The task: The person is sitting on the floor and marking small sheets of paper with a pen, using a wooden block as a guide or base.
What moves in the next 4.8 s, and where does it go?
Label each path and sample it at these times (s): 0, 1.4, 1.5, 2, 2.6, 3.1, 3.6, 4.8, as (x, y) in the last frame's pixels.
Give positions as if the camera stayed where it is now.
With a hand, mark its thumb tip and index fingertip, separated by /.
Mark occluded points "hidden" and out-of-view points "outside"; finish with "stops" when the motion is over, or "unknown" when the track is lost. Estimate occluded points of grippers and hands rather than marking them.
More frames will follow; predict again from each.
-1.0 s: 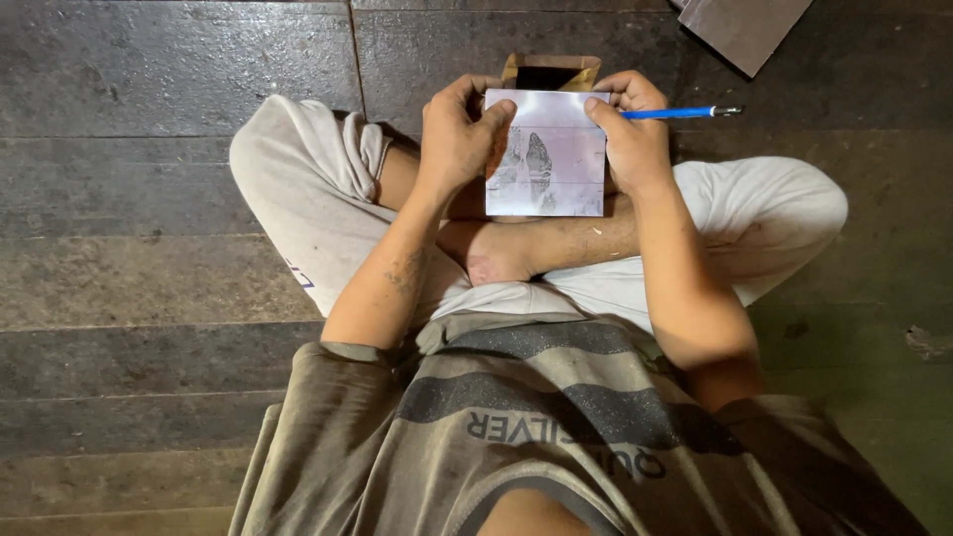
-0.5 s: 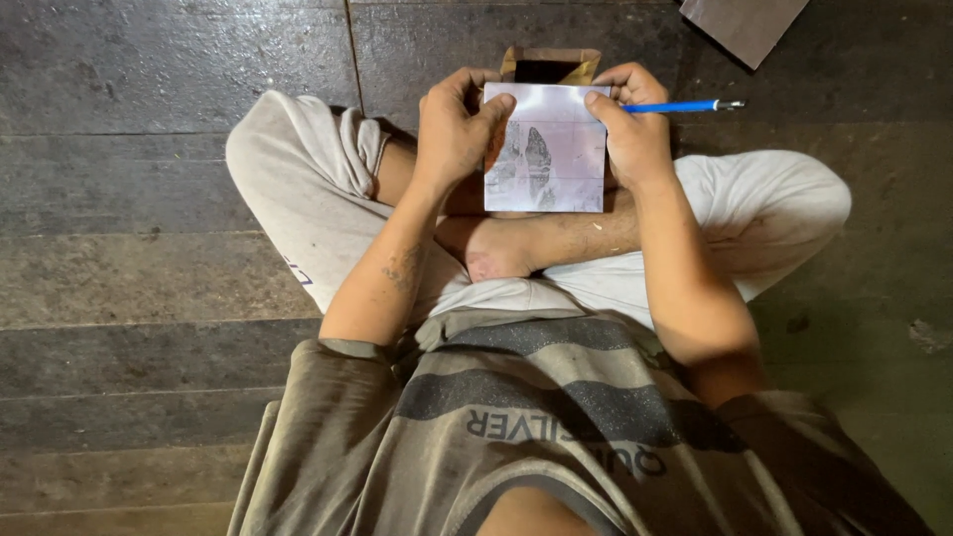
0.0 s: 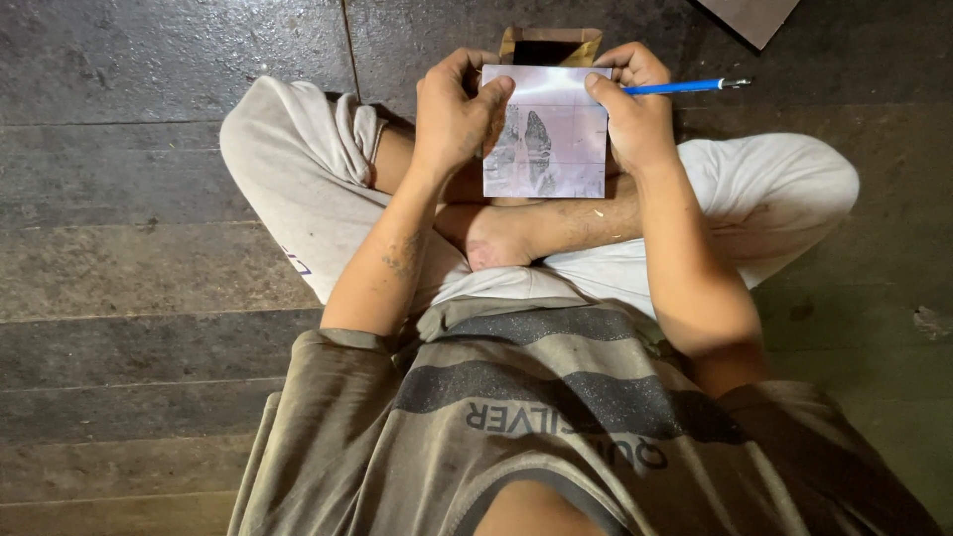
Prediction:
blue pen: (682, 86) (684, 85) (684, 83) (603, 96) (596, 86) (598, 82) (637, 80) (672, 91)
right hand: (588, 77)/(596, 71) (588, 76)/(596, 69) (590, 76)/(596, 68) (536, 69)/(549, 73) (525, 68)/(534, 70) (526, 69)/(537, 74) (556, 58)/(577, 56) (597, 74)/(611, 76)

